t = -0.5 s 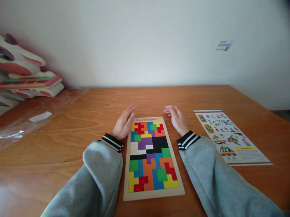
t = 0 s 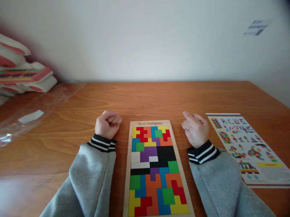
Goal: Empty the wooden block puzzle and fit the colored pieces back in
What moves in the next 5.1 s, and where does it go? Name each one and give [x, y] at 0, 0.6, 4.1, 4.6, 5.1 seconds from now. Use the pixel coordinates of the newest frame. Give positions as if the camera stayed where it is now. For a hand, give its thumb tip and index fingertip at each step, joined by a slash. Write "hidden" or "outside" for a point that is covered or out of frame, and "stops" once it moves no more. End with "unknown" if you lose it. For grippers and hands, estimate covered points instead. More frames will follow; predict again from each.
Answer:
left hand: [118, 115]/[105, 121] [118, 123]/[106, 125] [113, 131]/[113, 127] unknown
right hand: [183, 113]/[198, 127] [185, 125]/[197, 128] [181, 127]/[178, 124] [184, 133]/[189, 138] [192, 145]/[204, 149]

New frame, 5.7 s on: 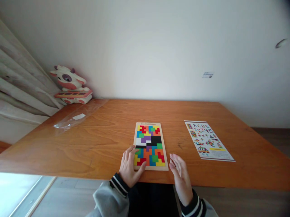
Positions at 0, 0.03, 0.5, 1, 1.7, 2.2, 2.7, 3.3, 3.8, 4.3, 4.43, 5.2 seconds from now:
wooden puzzle tray: [150, 144] [150, 144] [151, 145] [157, 147] [130, 138] [124, 136] [126, 137] [123, 136] [109, 132] stops
bunch of colored puzzle pieces: [150, 143] [150, 143] [151, 145] [157, 147] hidden hidden hidden hidden hidden hidden hidden hidden
red Z-shaped puzzle piece: [142, 162] [142, 162] [144, 164] [147, 165] hidden hidden hidden hidden hidden hidden hidden hidden
left hand: [143, 162]/[139, 151] [145, 165]/[139, 150] [147, 170]/[138, 148] [151, 173]/[145, 151] [91, 157]/[92, 154] [120, 155]/[122, 147] [136, 159]/[131, 141] [132, 158]/[130, 141] [118, 150]/[115, 136] [100, 140]/[95, 136] [100, 140]/[95, 136] [96, 138]/[95, 135]
right hand: [172, 164]/[174, 157] [171, 164]/[174, 156] [169, 164]/[171, 153] [164, 169]/[172, 154] [104, 163]/[116, 143] [133, 152]/[132, 143] [141, 154]/[142, 145] [141, 155]/[143, 146] [141, 155]/[142, 146] [121, 153]/[124, 143] [116, 149]/[121, 139] [117, 134]/[122, 130]

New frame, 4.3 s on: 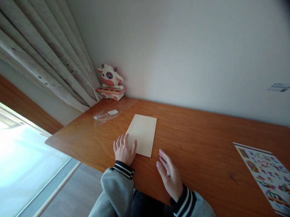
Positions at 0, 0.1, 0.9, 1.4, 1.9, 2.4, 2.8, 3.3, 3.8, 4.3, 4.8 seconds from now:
wooden puzzle tray: [142, 134] [142, 134] [141, 133] [145, 130] [179, 141] [187, 150] [188, 150] [172, 139] [180, 149] [188, 148] [191, 150]
left hand: [135, 141]/[129, 134] [135, 140]/[129, 135] [131, 137]/[129, 134] [135, 141]/[131, 134] [170, 156]/[168, 146] [182, 171]/[174, 152] [173, 169]/[181, 152] [168, 151]/[168, 147] [178, 158]/[184, 155] [180, 173]/[179, 179] [178, 177]/[178, 162]
right hand: [159, 163]/[159, 151] [153, 156]/[155, 145] [152, 139]/[155, 135] [160, 144]/[162, 137] [201, 159]/[201, 150] [210, 165]/[208, 156] [220, 170]/[211, 158] [198, 169]/[195, 158] [196, 169]/[196, 158] [203, 168]/[206, 158] [198, 176]/[205, 164]

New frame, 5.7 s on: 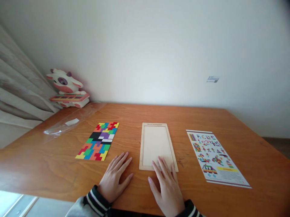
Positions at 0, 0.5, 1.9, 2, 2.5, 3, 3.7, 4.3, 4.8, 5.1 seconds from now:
wooden puzzle tray: [157, 145] [157, 145] [157, 145] [157, 145] [157, 145] [157, 145] [157, 145] [157, 145] [168, 145] [168, 145]
bunch of colored puzzle pieces: [100, 140] [100, 140] [100, 140] [100, 140] [100, 140] [100, 140] [101, 141] [101, 140] [101, 140] [108, 135]
orange L-shaped puzzle piece: hidden hidden hidden hidden hidden hidden hidden [112, 157] [124, 156] [124, 156]
yellow T-shaped puzzle piece: [104, 156] [104, 156] [104, 156] [104, 156] [104, 156] [104, 156] [105, 157] [120, 162] [136, 164] [129, 161]
red Z-shaped puzzle piece: [98, 157] [98, 157] [98, 157] [98, 157] [98, 157] [98, 157] [106, 159] [113, 162] [128, 161] [123, 160]
left hand: [130, 174]/[132, 157] [131, 176]/[132, 160] [108, 182]/[112, 172] [103, 181]/[108, 172] [107, 180]/[109, 174] [105, 179]/[107, 175] [102, 170]/[102, 159] [111, 181]/[120, 167] [112, 161]/[112, 149] [103, 138]/[100, 131]
right hand: [151, 178]/[152, 161] [151, 180]/[153, 162] [155, 180]/[161, 159] [155, 180]/[161, 160] [153, 178]/[164, 157] [151, 187]/[160, 164] [114, 187]/[111, 171] [117, 184]/[117, 165] [135, 183]/[136, 164] [122, 183]/[124, 161]

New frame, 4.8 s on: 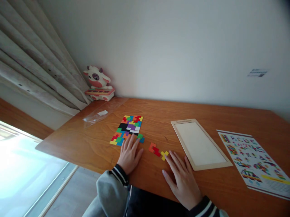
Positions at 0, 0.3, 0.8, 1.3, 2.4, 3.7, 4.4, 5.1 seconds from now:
wooden puzzle tray: [197, 142] [197, 143] [197, 143] [197, 143] [197, 143] [197, 143] [194, 142] [191, 149]
bunch of colored puzzle pieces: [128, 130] [131, 127] [140, 130] [140, 132] [144, 134] stops
orange L-shaped puzzle piece: [152, 146] [152, 146] hidden hidden [161, 148] [162, 149] [162, 149] [162, 154]
yellow T-shaped puzzle piece: [164, 155] [157, 151] [153, 133] [157, 140] [171, 139] stops
red Z-shaped puzzle piece: [157, 151] [152, 150] hidden hidden [162, 161] [163, 161] [165, 159] [157, 146]
left hand: [141, 149]/[140, 138] [130, 128]/[127, 122] [144, 136]/[144, 127] [143, 137]/[142, 130] [152, 149]/[153, 143] [152, 146]/[154, 144] [153, 146]/[154, 140] [163, 156]/[163, 154]
right hand: [165, 172]/[165, 155] [153, 170]/[153, 151] [149, 144]/[150, 134] [155, 147]/[153, 140] [161, 164]/[159, 153] [161, 165]/[160, 154] [187, 164]/[187, 156] [178, 174]/[176, 160]

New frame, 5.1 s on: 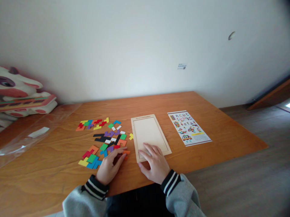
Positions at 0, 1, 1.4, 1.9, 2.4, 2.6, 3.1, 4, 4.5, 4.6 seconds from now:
wooden puzzle tray: [150, 137] [147, 137] [144, 140] stops
orange L-shaped puzzle piece: [126, 152] [127, 142] [126, 143] [135, 153] [139, 154] [140, 152] [136, 159] [140, 154] [147, 146] [148, 144]
red Z-shaped puzzle piece: [117, 147] [112, 146] stops
left hand: [125, 155]/[127, 152] [126, 144]/[128, 136] [125, 145]/[128, 144] [132, 155]/[135, 153] [136, 164]/[136, 153] [135, 169]/[133, 149] [135, 170]/[133, 153] [132, 162]/[133, 154] stops
right hand: [141, 164]/[139, 152] [153, 155]/[152, 144] [153, 156]/[152, 146] [141, 159]/[137, 152] [144, 157]/[140, 155] [146, 155]/[142, 151] [141, 161]/[137, 159] [145, 156]/[142, 154] [150, 150]/[150, 147] [152, 149]/[151, 146]

